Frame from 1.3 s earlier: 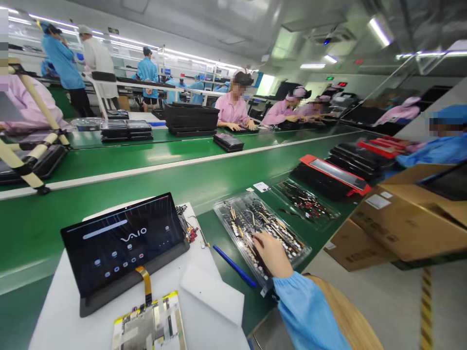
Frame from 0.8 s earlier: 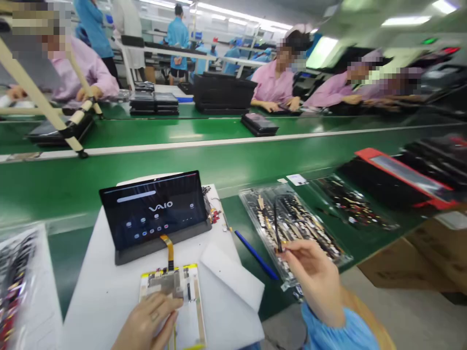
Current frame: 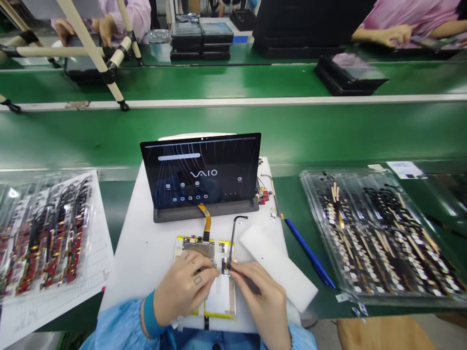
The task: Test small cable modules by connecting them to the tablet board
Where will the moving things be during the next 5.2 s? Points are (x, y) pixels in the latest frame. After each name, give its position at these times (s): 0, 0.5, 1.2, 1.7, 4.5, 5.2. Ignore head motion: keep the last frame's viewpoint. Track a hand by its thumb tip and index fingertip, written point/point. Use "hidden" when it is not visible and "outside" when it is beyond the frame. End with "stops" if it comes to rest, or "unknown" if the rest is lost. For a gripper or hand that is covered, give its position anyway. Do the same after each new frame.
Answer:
black flex cable module: (232, 241) (231, 241) (229, 240) (228, 239) (230, 229) (230, 229)
white foam block: (279, 266) (279, 266) (279, 266) (279, 266) hidden (241, 265)
left hand: (210, 273)/(221, 273) (210, 273)/(221, 274) (210, 273)/(227, 268) (210, 272)/(226, 268) (216, 262)/(229, 245) (210, 269)/(223, 246)
right hand: (235, 270)/(230, 269) (234, 271)/(229, 269) (234, 269)/(228, 268) (233, 269)/(227, 267) (253, 271)/(242, 256) (283, 211)/(284, 232)

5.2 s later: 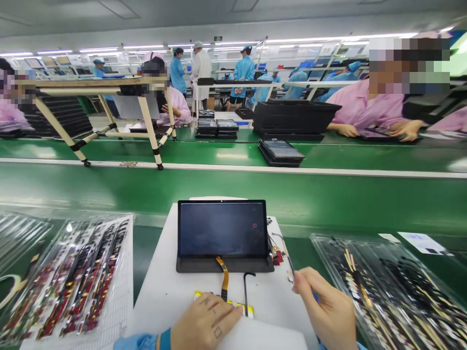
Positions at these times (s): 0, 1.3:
right hand: (294, 273)/(300, 298) (253, 235)/(260, 211)

